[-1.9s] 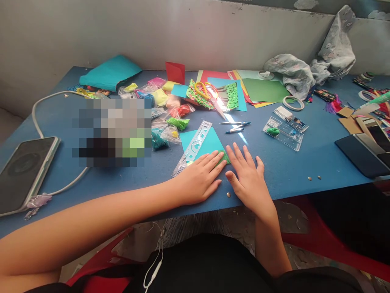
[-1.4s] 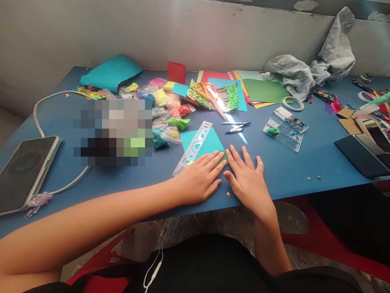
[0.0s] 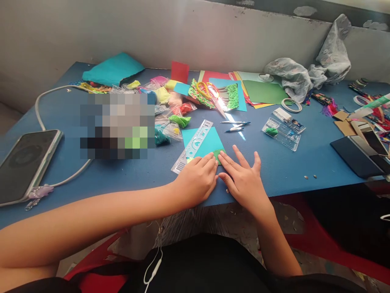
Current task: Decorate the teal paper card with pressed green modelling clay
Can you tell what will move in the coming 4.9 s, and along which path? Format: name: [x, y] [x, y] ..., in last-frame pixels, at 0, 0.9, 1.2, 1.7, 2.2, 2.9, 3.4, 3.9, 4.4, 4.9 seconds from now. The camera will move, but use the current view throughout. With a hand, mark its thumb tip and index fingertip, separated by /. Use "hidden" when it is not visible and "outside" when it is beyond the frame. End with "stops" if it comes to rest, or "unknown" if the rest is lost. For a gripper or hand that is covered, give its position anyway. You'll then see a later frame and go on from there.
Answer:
green clay lump: [271, 131] [271, 131] [271, 131] [271, 131] [271, 131] [271, 131] [271, 131] [278, 124] [200, 150] [199, 144]
left hand: [217, 176]/[218, 164] [218, 209]/[200, 207] [217, 195]/[216, 185] [217, 200]/[212, 188] [217, 198]/[212, 184] [216, 191]/[210, 181] [220, 193]/[224, 168] [220, 195]/[223, 191] [213, 142]/[205, 151] [208, 130]/[196, 148]
right hand: [219, 170]/[214, 157] [186, 148]/[186, 128] [187, 146]/[186, 132] [184, 155]/[182, 139] [185, 153]/[181, 139] [181, 152]/[180, 136] [286, 115]/[281, 122] [270, 122]/[272, 123] [195, 156]/[194, 148] [227, 124]/[224, 130]

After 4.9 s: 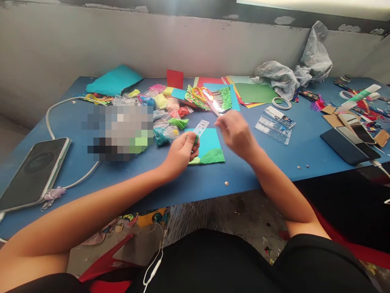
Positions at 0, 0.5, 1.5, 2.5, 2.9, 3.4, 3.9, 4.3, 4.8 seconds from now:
left hand: [204, 127]/[195, 145] [207, 138]/[200, 140] [205, 137]/[199, 146] [210, 142]/[205, 151] [205, 138]/[198, 147] [200, 134]/[197, 147] [206, 153]/[206, 154] [201, 143]/[203, 149] [200, 138]/[198, 132]
right hand: [220, 121]/[218, 127] [212, 138]/[208, 132] [244, 108]/[236, 115] [205, 148]/[207, 148] [225, 129]/[215, 130] [202, 140]/[202, 144] [200, 149]/[209, 147] [207, 140]/[215, 148] [218, 119]/[216, 128]

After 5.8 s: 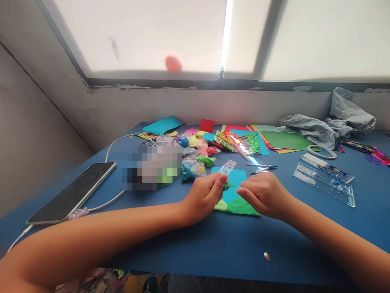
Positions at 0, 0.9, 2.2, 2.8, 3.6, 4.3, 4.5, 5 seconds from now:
green clay lump: [227, 186] hidden [339, 192] stops
small green clay strip: hidden hidden hidden [232, 185] [235, 184] [235, 177] [235, 179] [237, 174]
left hand: [230, 174]/[223, 193] [243, 223]/[248, 223] [235, 189]/[231, 185] [229, 182]/[229, 184] [230, 181]/[229, 185] [227, 179]/[228, 185] stops
right hand: [234, 192]/[250, 200] [304, 158]/[310, 168] [232, 181]/[240, 193] [231, 186]/[232, 190] [235, 186]/[236, 186] [240, 177]/[234, 180] [240, 176]/[235, 181] [238, 178]/[237, 182]

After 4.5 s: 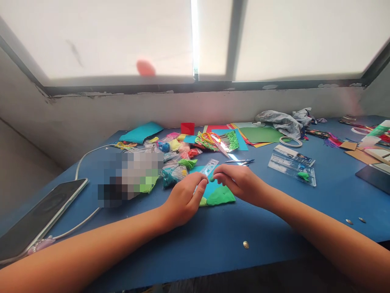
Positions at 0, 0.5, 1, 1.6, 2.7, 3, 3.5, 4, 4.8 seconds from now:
small green clay strip: [212, 178] [214, 174] [212, 177] [211, 182] [218, 186] [219, 187] [220, 189] [218, 189] [211, 191]
left hand: [205, 180]/[209, 186] [204, 180]/[208, 184] [207, 184]/[209, 184] [212, 185]/[203, 196] [209, 192]/[202, 202] [211, 194]/[201, 204] [211, 192]/[205, 201] [207, 190]/[203, 199] [203, 186]/[204, 193]
right hand: [215, 175]/[213, 181] [214, 177]/[215, 181] [213, 180]/[206, 181] [216, 180]/[216, 182] [228, 180]/[233, 185] [229, 182]/[234, 188] [230, 183]/[237, 190] [222, 180]/[229, 187] [220, 198]/[206, 205]

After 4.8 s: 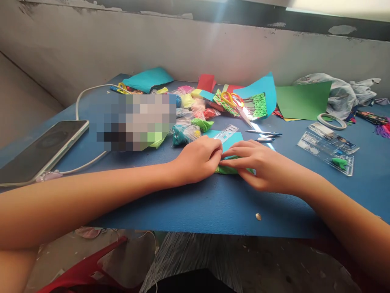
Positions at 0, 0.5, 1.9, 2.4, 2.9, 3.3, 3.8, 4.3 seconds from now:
left hand: [218, 152]/[217, 159] [219, 152]/[217, 159] [216, 171]/[221, 166] [215, 169]/[219, 168] [216, 171]/[224, 165] [218, 173]/[225, 168] [217, 173]/[224, 168] [226, 182]/[234, 166]
right hand: [238, 167]/[219, 172] [243, 162]/[218, 169] [232, 173]/[220, 163] [233, 176]/[221, 167] [234, 172]/[222, 167] [234, 167]/[224, 163] [241, 158]/[227, 161] [246, 151]/[232, 161]

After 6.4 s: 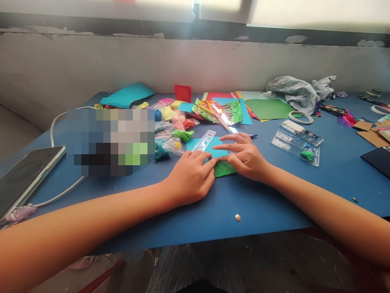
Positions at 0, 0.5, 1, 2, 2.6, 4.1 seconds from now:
left hand: [213, 169]/[216, 161] [218, 173]/[218, 159] [226, 183]/[228, 163] [227, 187]/[228, 162] [224, 181]/[228, 169] [222, 180]/[225, 169]
right hand: [225, 153]/[216, 162] [229, 150]/[220, 158] [236, 142]/[227, 155] [230, 145]/[223, 160] [230, 145]/[219, 154] [225, 154]/[221, 166]

